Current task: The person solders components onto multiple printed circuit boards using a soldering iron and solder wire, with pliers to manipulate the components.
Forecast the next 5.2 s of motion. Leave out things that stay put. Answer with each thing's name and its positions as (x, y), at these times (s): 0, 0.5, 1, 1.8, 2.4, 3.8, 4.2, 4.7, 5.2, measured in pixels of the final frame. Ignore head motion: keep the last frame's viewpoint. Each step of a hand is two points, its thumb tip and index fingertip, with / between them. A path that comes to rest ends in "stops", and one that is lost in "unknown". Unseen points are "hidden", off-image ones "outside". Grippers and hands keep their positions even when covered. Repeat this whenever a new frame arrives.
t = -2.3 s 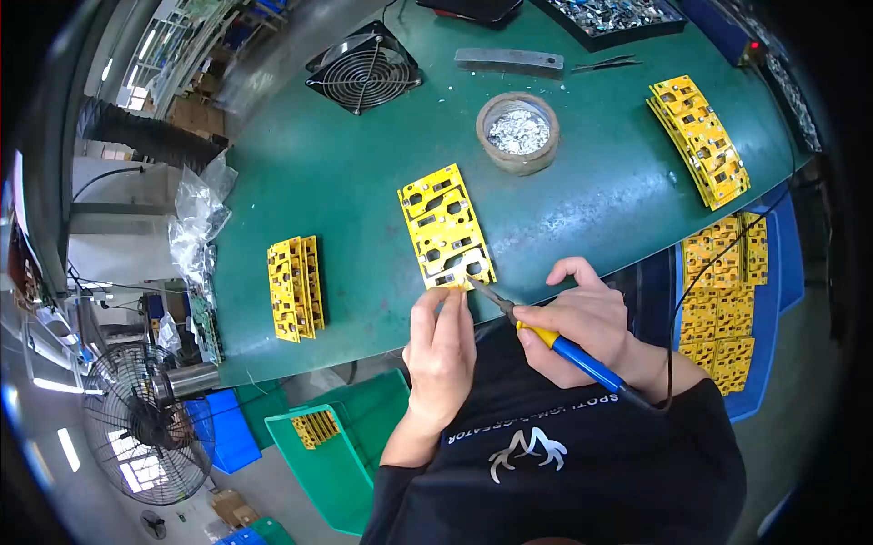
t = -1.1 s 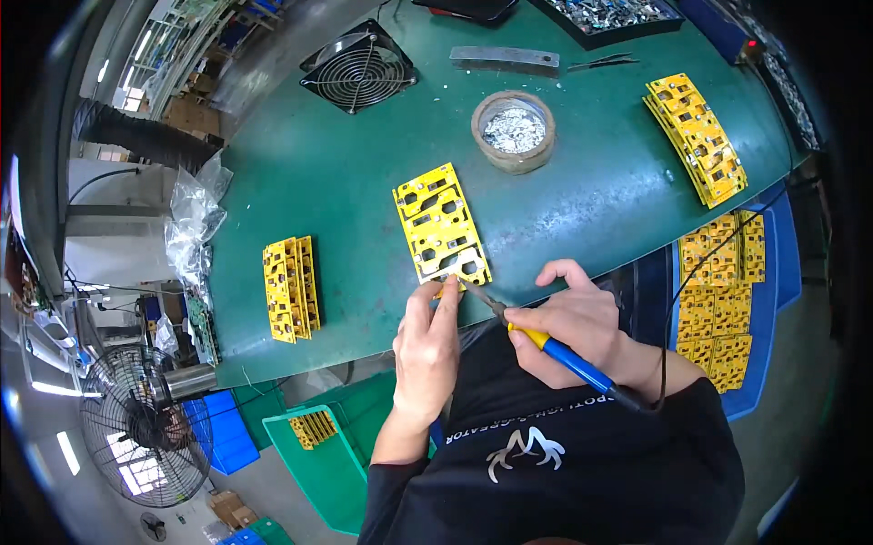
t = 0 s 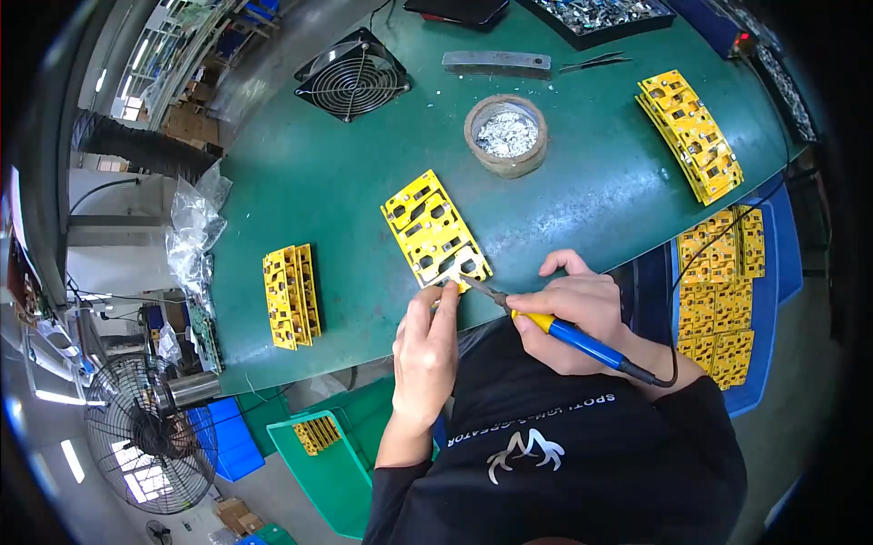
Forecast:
blue and yellow soldering iron: (562, 330) (570, 334) (560, 340) (584, 272) (527, 293) (554, 292) (577, 289) (557, 321) (550, 322)
yellow circuit board panel: (436, 233) (436, 233) (436, 233) (452, 265) (462, 263) stops
left hand: (445, 319)/(450, 284) (461, 305)/(456, 292) (459, 303)/(456, 290) (493, 302)/(496, 284) (431, 312)/(426, 302) (442, 284)/(439, 273) (453, 279)/(449, 264) (461, 277)/(456, 264) (462, 279)/(457, 264)
right hand: (520, 319)/(516, 307) (530, 323)/(524, 309) (521, 327)/(515, 316) (545, 255)/(547, 223) (497, 286)/(485, 251) (516, 276)/(506, 244) (542, 268)/(541, 235) (520, 307)/(514, 291) (515, 308)/(508, 292)

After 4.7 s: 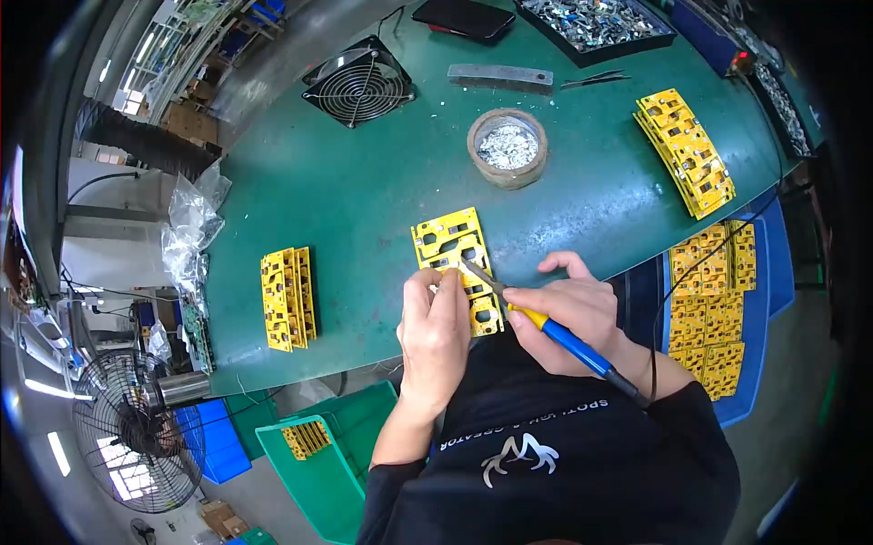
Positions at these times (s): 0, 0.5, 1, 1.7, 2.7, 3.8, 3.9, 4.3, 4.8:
blue and yellow soldering iron: (552, 328) (546, 330) (540, 341) (573, 326) (549, 344) (571, 325) (584, 297) (544, 295) (534, 294)
yellow circuit board panel: (457, 272) (457, 272) (455, 272) (435, 240) (436, 238) (437, 238) (438, 240) (450, 265) (478, 262)
left hand: (458, 285)/(455, 272) (459, 287)/(456, 272) (448, 318)/(447, 266) (427, 263)/(420, 248) (459, 309)/(454, 293) (434, 327)/(446, 282) (440, 326)/(450, 283) (443, 315)/(442, 292) (291, 327)/(258, 324)
right hand: (517, 315)/(512, 299) (512, 316)/(506, 300) (508, 324)/(503, 310) (533, 305)/(529, 290) (511, 330)/(506, 321) (531, 306)/(524, 290) (543, 280)/(538, 259) (508, 291)/(509, 248) (506, 314)/(504, 240)

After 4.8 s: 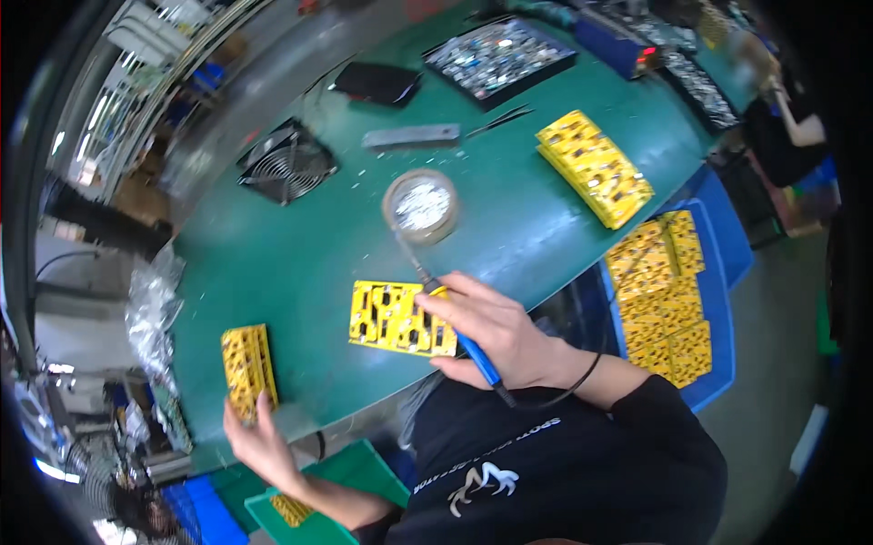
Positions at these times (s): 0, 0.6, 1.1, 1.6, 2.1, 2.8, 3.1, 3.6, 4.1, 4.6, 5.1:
blue and yellow soldering iron: (462, 337) (650, 220) (645, 217) (506, 321) (455, 349) (493, 332) (488, 352) (484, 353) (484, 363) (499, 356) (500, 377)
yellow circuit board panel: (404, 319) (593, 156) stops
yellow circuit board panel: (243, 372) (242, 372) (238, 377) (350, 334) (393, 328) (393, 326) (395, 325) (395, 325) (395, 325) (375, 305) (377, 304)
left hand: (257, 399)/(227, 399) (246, 402)/(228, 402) (242, 404)/(217, 405) (365, 375)/(321, 360) (409, 391)/(386, 376) (392, 337)/(387, 329) (398, 338)/(392, 325) (403, 339)/(394, 324) (398, 359)/(388, 320) (381, 327)/(368, 303) (402, 367)/(397, 359)
right hand: (443, 359)/(423, 296) (607, 214)/(644, 162) (606, 215)/(639, 162) (471, 333)/(463, 286) (436, 356)/(417, 320) (462, 325)/(452, 295) (454, 349)/(443, 329) (450, 348)/(440, 335) (451, 358)/(439, 344) (461, 349)/(451, 336) (465, 370)/(454, 364)

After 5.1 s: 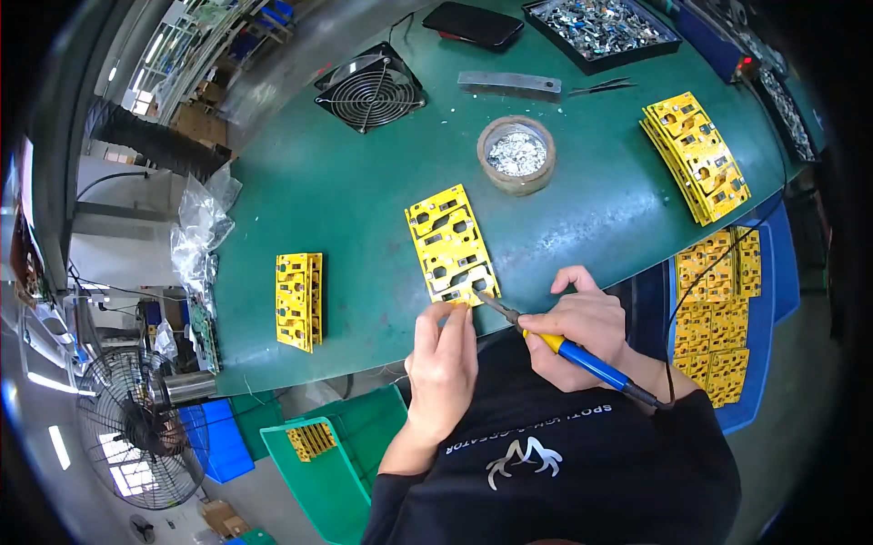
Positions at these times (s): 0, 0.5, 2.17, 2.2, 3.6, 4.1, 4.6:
blue and yellow soldering iron: (569, 350) (563, 350) (601, 303) (603, 295) (593, 285) (591, 297) (575, 319)
yellow circuit board panel: (453, 248) (453, 248) (452, 252) (454, 256) (471, 283) (477, 274) (475, 272)
left hand: (466, 319)/(463, 310) (470, 319)/(467, 309) (473, 328)/(476, 294) (481, 325)/(482, 294) (444, 305)/(432, 289) (450, 295)/(446, 288) (477, 285)/(475, 275)
right hand: (533, 335)/(527, 326) (528, 336)/(522, 327) (559, 282)/(557, 263) (562, 269)/(561, 248) (558, 266)/(558, 242) (556, 276)/(554, 254) (533, 307)/(533, 294)

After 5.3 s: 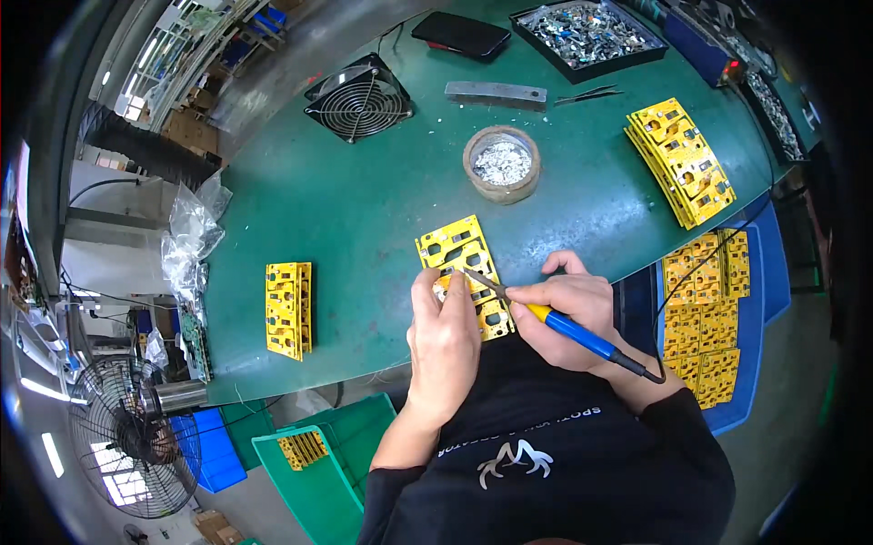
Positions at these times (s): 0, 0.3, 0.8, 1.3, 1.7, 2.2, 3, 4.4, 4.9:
blue and yellow soldering iron: (557, 320) (556, 330) (568, 325) (565, 348) (561, 351) (557, 356) (560, 361) (527, 296) (722, 224)
yellow circuit board panel: (462, 279) (462, 279) (459, 269) (446, 253) (446, 253) (446, 253) (446, 253) (472, 266) (668, 152)
left hand: (465, 292)/(461, 277) (465, 302)/(460, 279) (460, 290)/(454, 264) (447, 307)/(443, 298) (465, 323)/(460, 315) (465, 323)/(461, 313) (445, 340)/(454, 300) (285, 336)/(249, 328) (287, 327)/(259, 316)
right hand: (515, 311)/(515, 301) (516, 316)/(516, 306) (531, 305)/(526, 295) (525, 329)/(521, 323) unknown

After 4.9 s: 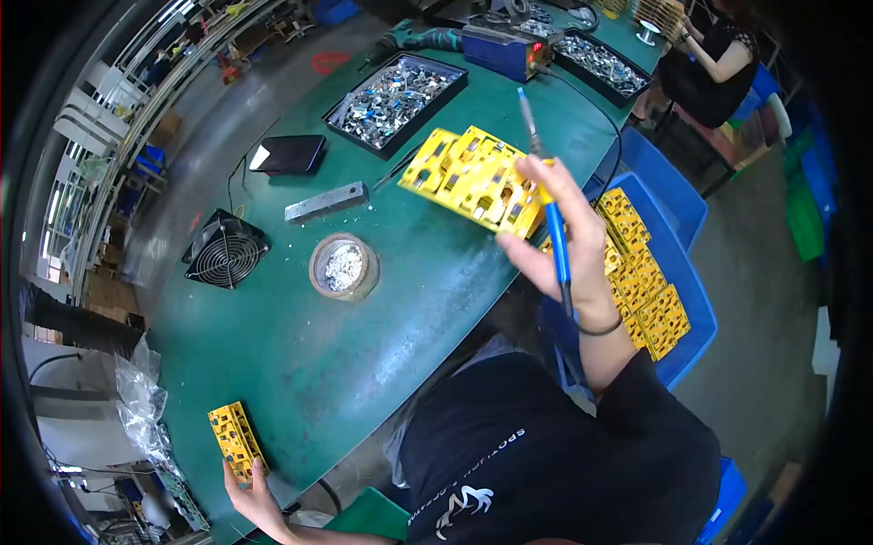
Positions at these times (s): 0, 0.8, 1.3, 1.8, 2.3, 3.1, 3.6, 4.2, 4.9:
blue and yellow soldering iron: (552, 215) (528, 258) (408, 392) (415, 392) (432, 338) (440, 381) (440, 383) (447, 382) (452, 392)
yellow circuit board panel: (473, 184) (498, 170) stops
yellow circuit board panel: (233, 441) (242, 431) (339, 382) (355, 384) (356, 385) (357, 381) (357, 381) (357, 381) (323, 365)
left hand: (249, 462)/(223, 460) (264, 455)/(229, 452) (384, 421)/(329, 406) (376, 427)/(356, 419) (354, 402)/(349, 397) (368, 391)/(357, 384) (366, 396)/(352, 381) (370, 406)/(350, 379) (348, 410)/(340, 407)
right hand: (508, 235)/(530, 164) (482, 269)/(491, 207) (395, 408)/(368, 376) (401, 400)/(375, 377) (404, 336)/(387, 311) (407, 389)/(396, 381) (406, 390)/(394, 382) (413, 382)/(401, 377) (418, 394)/(406, 388)

